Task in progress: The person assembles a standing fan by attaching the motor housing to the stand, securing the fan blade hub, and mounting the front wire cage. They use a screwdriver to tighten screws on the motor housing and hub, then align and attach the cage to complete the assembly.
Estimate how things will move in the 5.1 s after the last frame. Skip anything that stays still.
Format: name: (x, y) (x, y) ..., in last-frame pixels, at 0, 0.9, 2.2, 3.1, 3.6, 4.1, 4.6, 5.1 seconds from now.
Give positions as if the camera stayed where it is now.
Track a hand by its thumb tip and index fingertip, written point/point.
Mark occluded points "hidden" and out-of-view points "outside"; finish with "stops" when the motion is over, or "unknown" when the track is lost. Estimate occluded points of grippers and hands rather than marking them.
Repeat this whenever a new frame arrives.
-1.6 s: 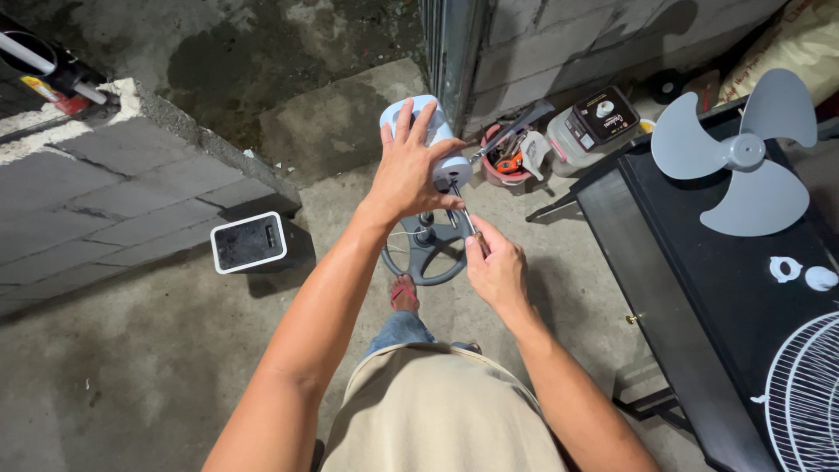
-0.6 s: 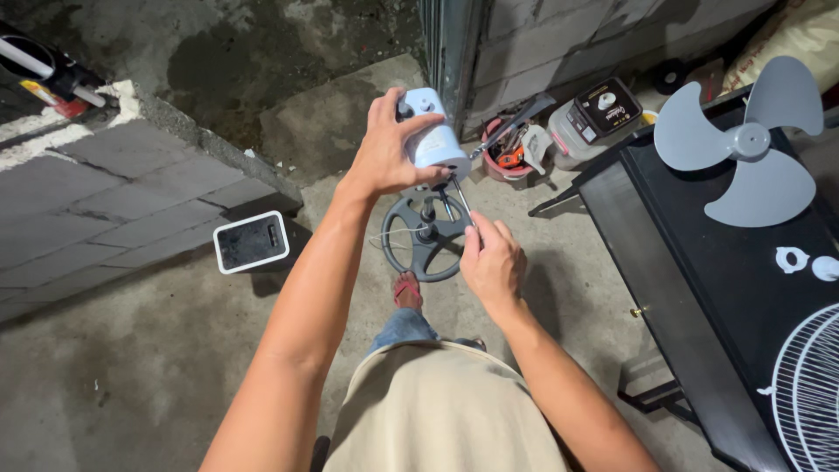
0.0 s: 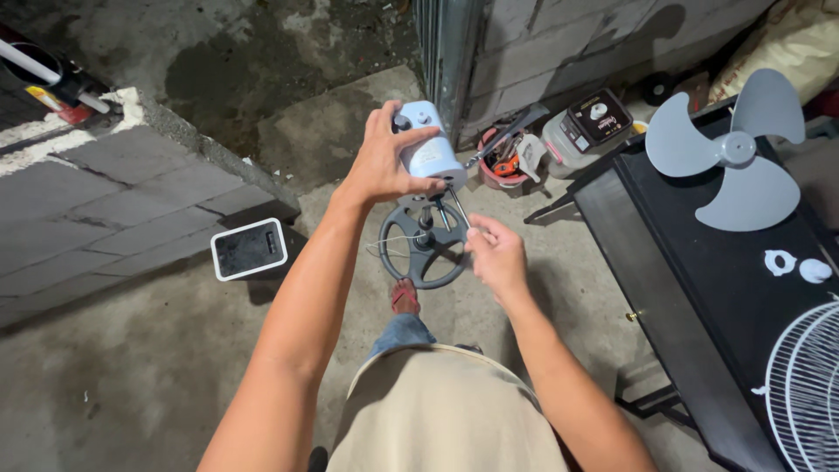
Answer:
red-handled screwdriver: (469, 222) (514, 254) (726, 280) (726, 282) (708, 260) stops
white wire rear fan cage: (813, 393) (813, 393) (813, 393) (813, 393) (813, 393) outside outside outside
left hand: (437, 192)/(434, 133) (519, 226)/(511, 202) (725, 289)/(715, 268) (807, 317)/(803, 293) outside outside outside outside
right hand: (473, 234)/(470, 221) (517, 266)/(512, 249) (738, 282)/(742, 273) (744, 283)/(742, 286) outside outside outside outside

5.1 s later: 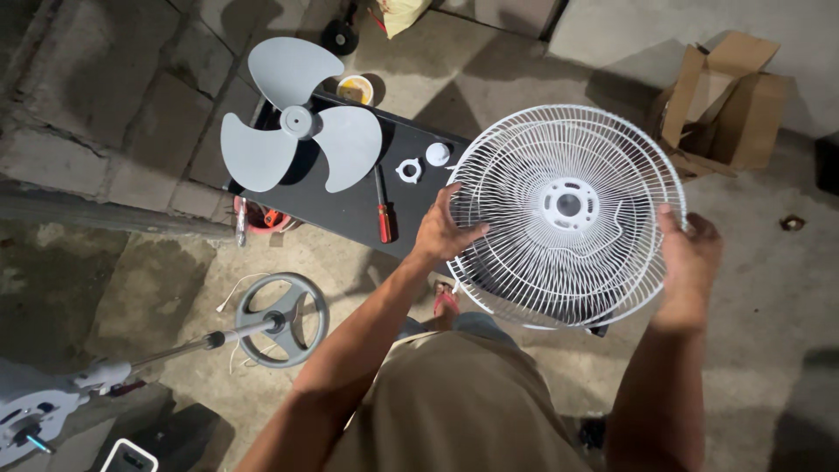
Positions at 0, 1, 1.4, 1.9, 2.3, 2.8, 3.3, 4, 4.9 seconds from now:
white wire rear fan cage: (566, 210) (328, 197) (191, 329) (36, 471) outside outside outside outside outside
left hand: (487, 231)/(454, 184) (244, 278)/(211, 256) (103, 470)/(136, 413) outside outside outside outside outside outside
right hand: (662, 209)/(678, 215) (430, 97)/(417, 79) (205, 215)/(175, 196) outside outside outside outside outside outside

